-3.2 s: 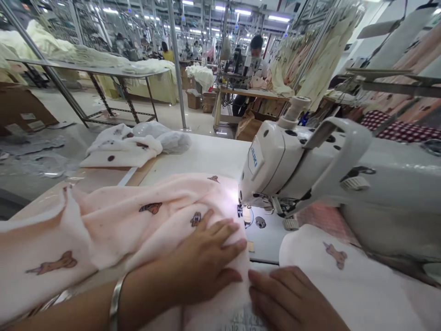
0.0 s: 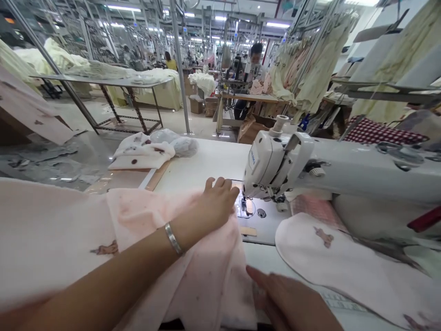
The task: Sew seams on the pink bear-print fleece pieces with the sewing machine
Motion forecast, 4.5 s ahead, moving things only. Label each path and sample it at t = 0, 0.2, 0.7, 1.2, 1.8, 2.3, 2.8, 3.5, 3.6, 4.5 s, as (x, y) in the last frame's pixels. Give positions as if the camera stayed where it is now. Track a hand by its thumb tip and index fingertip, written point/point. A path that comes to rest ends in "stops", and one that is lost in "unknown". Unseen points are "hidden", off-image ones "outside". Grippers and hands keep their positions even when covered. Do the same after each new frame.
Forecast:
pink bear-print fleece garment: (158, 230) (157, 237) (163, 228) (170, 222) (185, 207) (190, 206) (196, 192) (198, 191) (199, 186) (200, 187)
left hand: (228, 204)/(233, 202) (233, 232)/(237, 224) (247, 255)/(249, 224) (244, 238)/(240, 239) (240, 206)/(237, 209) (238, 194)/(239, 192) (236, 194)/(236, 196) (239, 227)/(242, 217) (239, 220)/(243, 207) (243, 216)/(240, 223)

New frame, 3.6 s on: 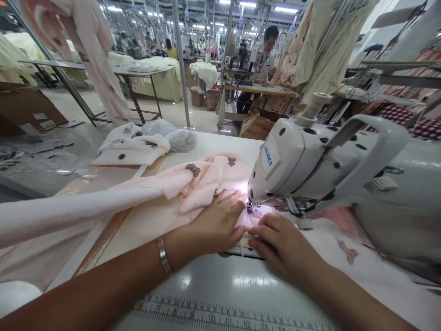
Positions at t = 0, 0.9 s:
left hand: (244, 231)/(248, 215) (250, 227)/(245, 235)
right hand: (256, 244)/(249, 240) (260, 234)/(253, 237)

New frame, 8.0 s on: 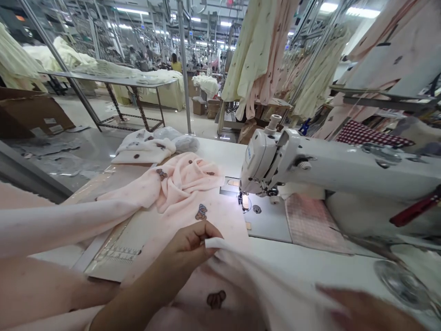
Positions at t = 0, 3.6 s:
pink bear-print fleece garment: (169, 207) (183, 203)
pale pink rounded fleece panel: (276, 290) (232, 247)
left hand: (221, 239)/(223, 247) (236, 259)/(242, 224)

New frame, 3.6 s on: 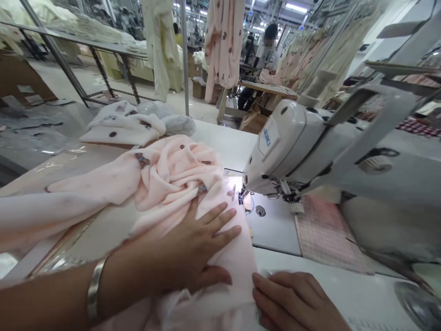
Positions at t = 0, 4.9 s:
pink bear-print fleece garment: (165, 202) (156, 205)
pale pink rounded fleece panel: (227, 262) (224, 276)
left hand: (232, 281)/(242, 231) (250, 248)/(245, 210)

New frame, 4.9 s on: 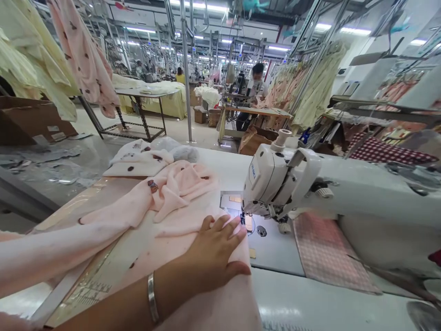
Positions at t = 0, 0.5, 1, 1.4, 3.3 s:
pink bear-print fleece garment: (169, 230) (180, 220) (176, 233) (178, 206) hidden
pale pink rounded fleece panel: (231, 299) (218, 286) (224, 238) (228, 213) hidden
left hand: (252, 269)/(247, 231) (247, 244)/(244, 236) outside/(255, 284) (234, 255)/(242, 227) unknown

